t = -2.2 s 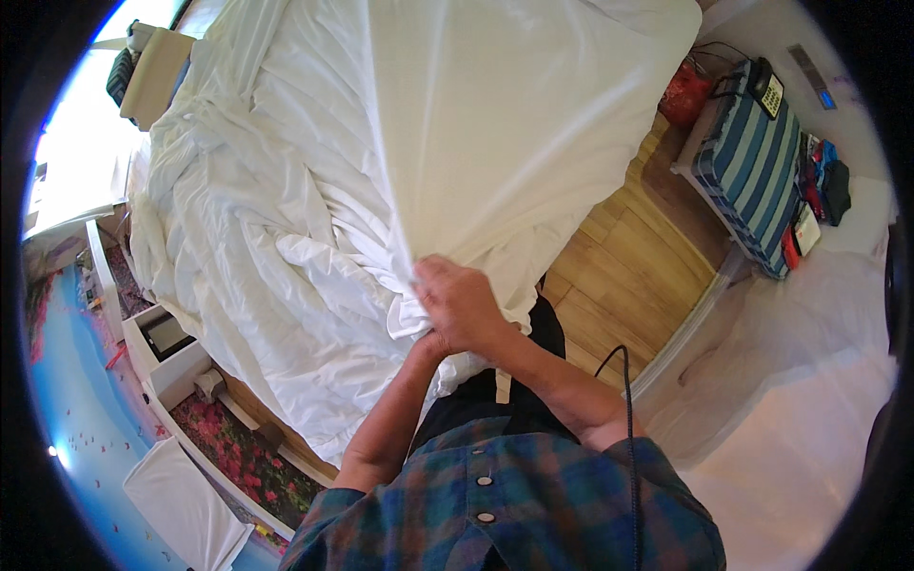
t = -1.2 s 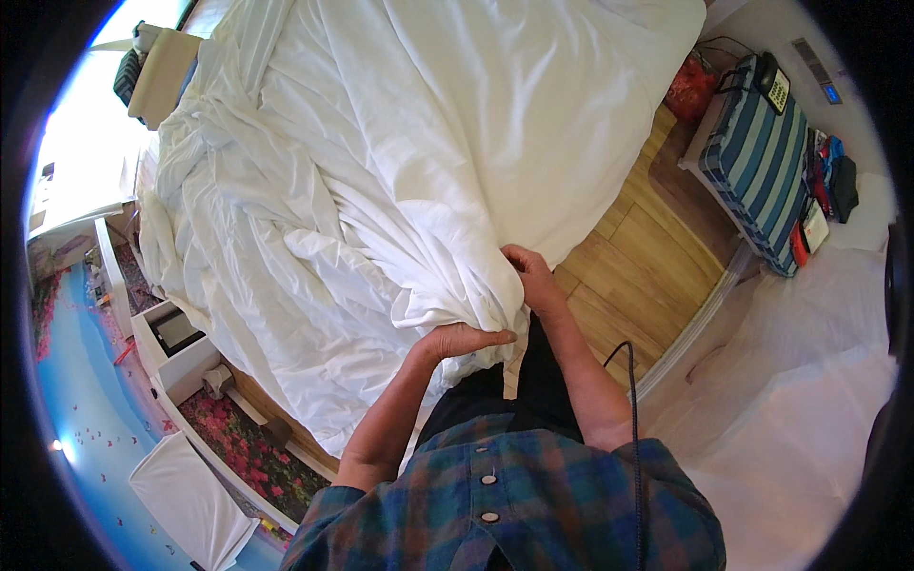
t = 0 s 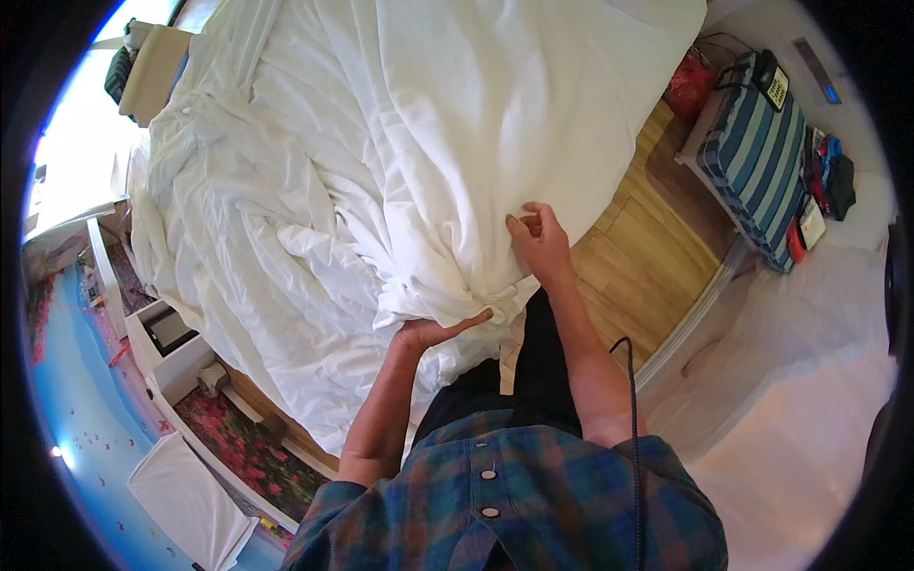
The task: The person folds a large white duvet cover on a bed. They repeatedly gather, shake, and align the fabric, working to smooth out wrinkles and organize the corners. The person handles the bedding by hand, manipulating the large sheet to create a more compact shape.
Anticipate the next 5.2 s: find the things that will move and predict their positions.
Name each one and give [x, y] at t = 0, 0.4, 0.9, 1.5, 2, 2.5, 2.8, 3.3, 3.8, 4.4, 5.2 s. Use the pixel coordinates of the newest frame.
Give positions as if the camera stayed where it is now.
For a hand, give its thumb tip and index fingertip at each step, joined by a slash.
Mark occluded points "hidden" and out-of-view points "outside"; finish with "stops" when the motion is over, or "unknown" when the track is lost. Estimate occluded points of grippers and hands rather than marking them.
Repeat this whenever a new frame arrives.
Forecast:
white duvet cover: [450, 164] [449, 163] [456, 161] [453, 153] [458, 166] [465, 165] [457, 167] [454, 169] [472, 166] [461, 169] [385, 201]
left hand: [465, 291]/[476, 274] [477, 289]/[488, 272] [499, 311]/[495, 280] [486, 289]/[494, 259] [486, 295]/[484, 257] [423, 283]/[444, 252] [430, 276]/[439, 229] [418, 288]/[432, 247] [442, 275]/[459, 272] [425, 284]/[439, 266] [380, 289]/[384, 268]
right hand: [516, 221]/[521, 215] [514, 219]/[518, 212] [515, 190]/[509, 192] [456, 246]/[463, 214] [514, 238]/[514, 231] [448, 328]/[426, 300] [466, 319]/[461, 291] [495, 258]/[491, 243] [470, 291]/[465, 279] [559, 226]/[553, 214] [486, 221]/[475, 164]

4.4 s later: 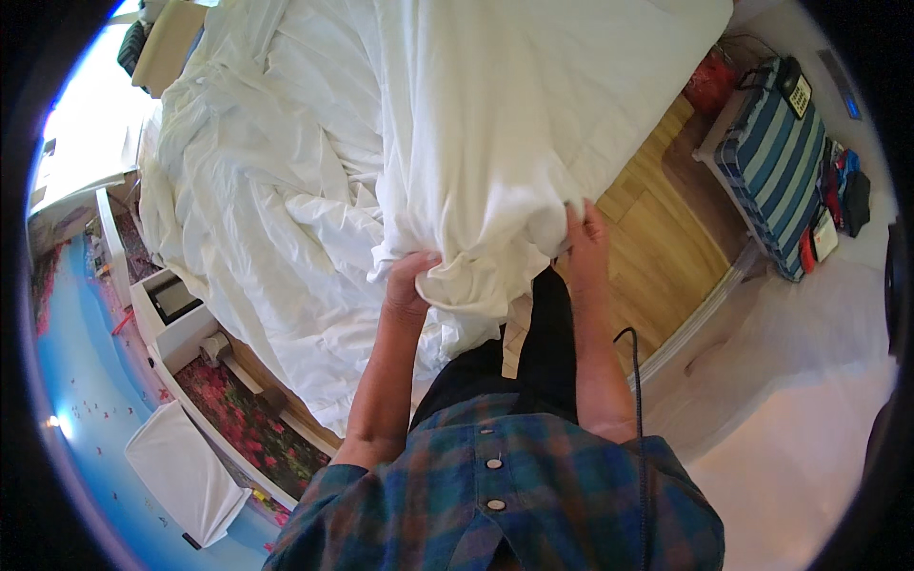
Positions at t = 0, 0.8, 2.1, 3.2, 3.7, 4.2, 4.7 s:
white duvet cover: [471, 143] [390, 169] [402, 159] [422, 167] [408, 181] [385, 187] [372, 198]
left hand: [429, 258]/[443, 241] [381, 260]/[387, 239] [424, 256]/[443, 225] [403, 262]/[423, 205] [391, 265]/[413, 210] [407, 281]/[422, 226] [377, 179]/[393, 158]
right hand: [569, 207]/[564, 195] [492, 189]/[484, 132] [495, 243]/[493, 233] [526, 258]/[520, 244] [526, 246]/[530, 225] [456, 239]/[449, 229] [438, 292]/[419, 282]

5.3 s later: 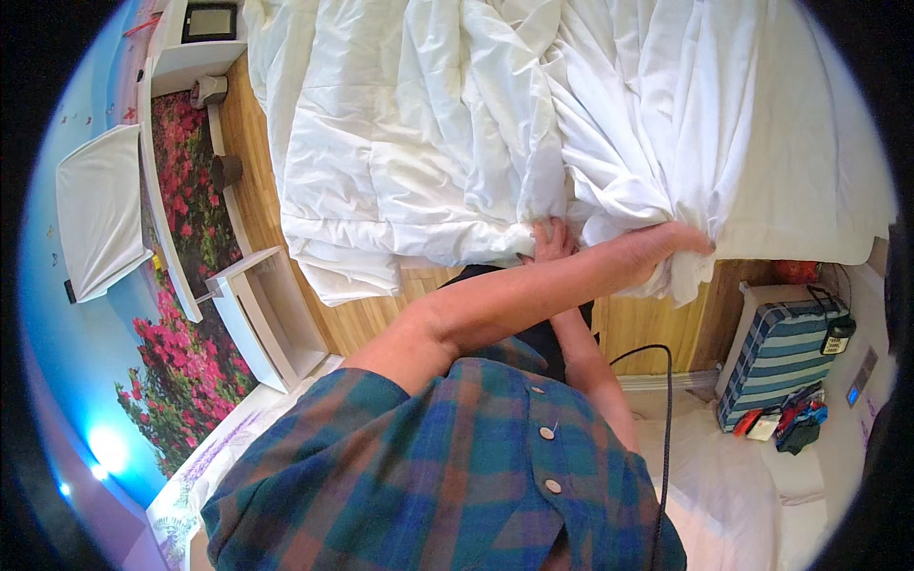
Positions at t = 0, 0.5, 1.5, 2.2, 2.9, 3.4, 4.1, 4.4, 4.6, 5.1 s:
white duvet cover: [657, 128] [694, 129] [668, 113] [673, 146] [673, 131] [654, 122] [677, 130] [667, 137] [667, 138] [664, 145]
white quilted duvet: [400, 136] [436, 108] [424, 42] [435, 42] [448, 46] [416, 65] [413, 73] [417, 81] [416, 80] [426, 88]
left hand: [711, 243]/[708, 238] [724, 225]/[718, 221] [709, 201]/[703, 169] [669, 232]/[669, 205] [632, 243]/[629, 182] [596, 291]/[614, 207] [611, 254]/[618, 208] [574, 217]/[586, 184] [584, 224]/[600, 190] [615, 238]/[620, 216]
right hand: [529, 255]/[539, 223] [619, 202]/[627, 192] [667, 187]/[674, 183] [636, 226]/[645, 215] [591, 315]/[593, 301] [647, 281]/[659, 251] [686, 287]/[692, 262] [709, 284]/[711, 263] [700, 276]/[706, 254] [701, 269]/[696, 239]

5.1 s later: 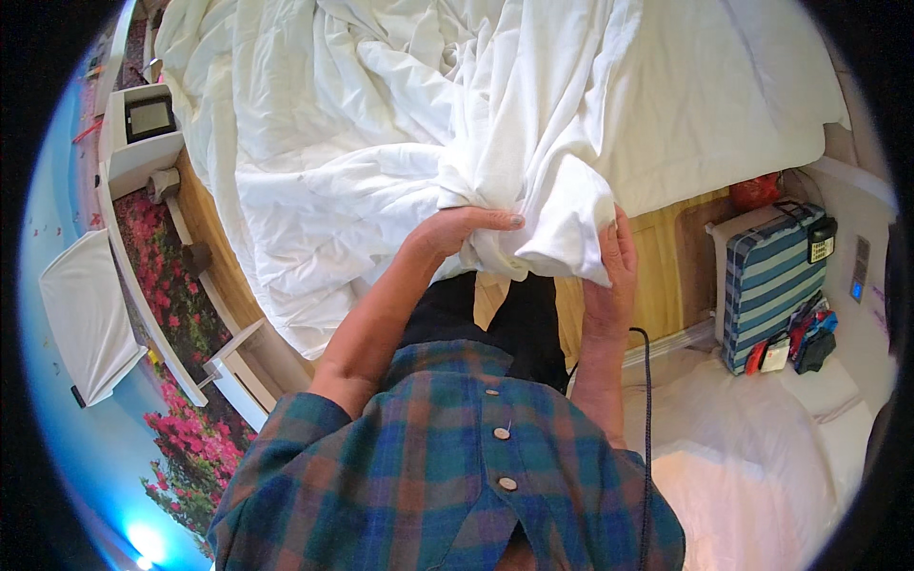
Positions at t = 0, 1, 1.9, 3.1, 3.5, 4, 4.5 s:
white duvet cover: [536, 121] [513, 132] [531, 116] [526, 111] [522, 97] [483, 119] [414, 122]
white quilted duvet: [314, 150] [306, 157] [315, 153] [310, 152] [310, 144] [263, 138] [256, 35]
left hand: [516, 223]/[524, 202] [481, 220]/[503, 200] [539, 227]/[540, 206] [420, 181]/[393, 166] [522, 280]/[493, 179] [378, 145]/[357, 129] [304, 168]/[266, 135]
right hand: [606, 222]/[597, 196] [534, 206]/[542, 193] [553, 230]/[574, 200] [592, 212]/[604, 181] [532, 187]/[542, 170] [513, 184]/[536, 130] [459, 205]/[456, 160]

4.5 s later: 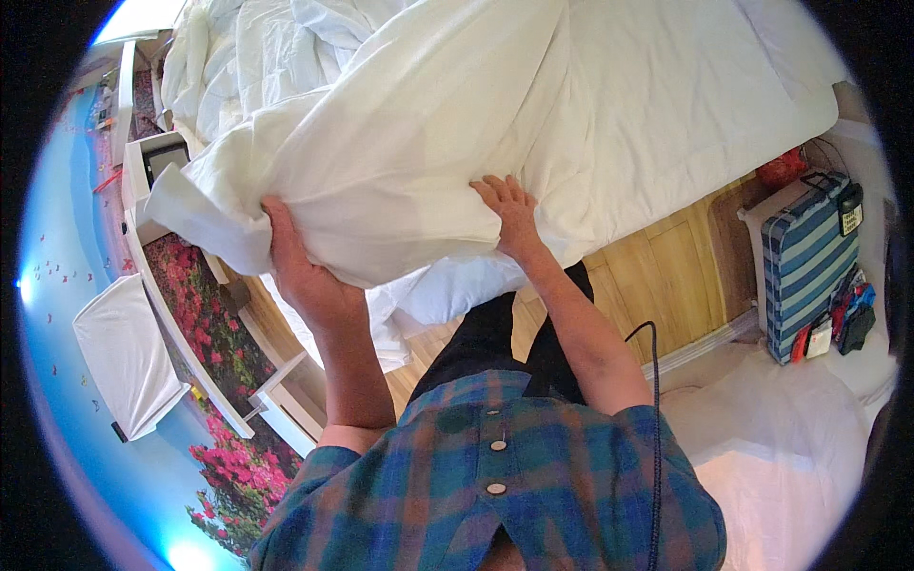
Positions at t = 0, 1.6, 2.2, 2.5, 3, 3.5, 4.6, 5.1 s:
white duvet cover: [428, 150] [533, 63] [546, 20] [523, 1] [504, 14] [512, 10] [515, 8] [525, 18]
white quilted duvet: [257, 79] [359, 194] [312, 180] stops
left hand: [316, 218]/[274, 188] [641, 275]/[652, 249] [578, 191]/[562, 170] [515, 156]/[489, 148] [530, 186]/[519, 165] [549, 188]/[543, 165] [553, 125]/[533, 116] [548, 126]/[543, 118]
right hand: [489, 226]/[479, 181] [498, 287]/[497, 281] [591, 151]/[582, 143] [493, 97]/[493, 89] [466, 86]/[484, 44] [492, 55]/[488, 50] [442, 23]/[445, 19] [532, 105]/[523, 91]

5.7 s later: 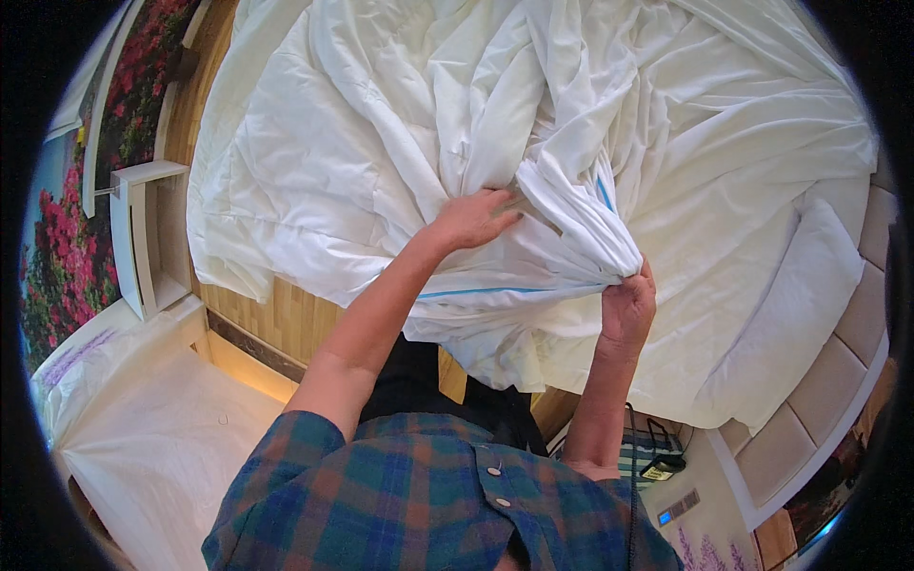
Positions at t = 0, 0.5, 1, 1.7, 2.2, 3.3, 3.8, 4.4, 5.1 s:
white duvet cover: [628, 200] [620, 187] [625, 177] [636, 155] [625, 139] [626, 132] [631, 112] [644, 123] [620, 146]
left hand: [518, 215]/[510, 197] [567, 174]/[590, 163] [588, 287]/[593, 282] [485, 83]/[473, 70] [579, 98]/[584, 41] [577, 30]/outside [586, 25]/[572, 6] outside [533, 95]/[545, 71]
right hand: [630, 279]/[626, 245] [598, 290]/[603, 262] [600, 211]/[604, 180] [763, 218]/[759, 195] [629, 131]/[662, 100] [678, 96]/[714, 76] [673, 59]/[677, 63] [733, 122]/[751, 116] [686, 203]/[693, 189]

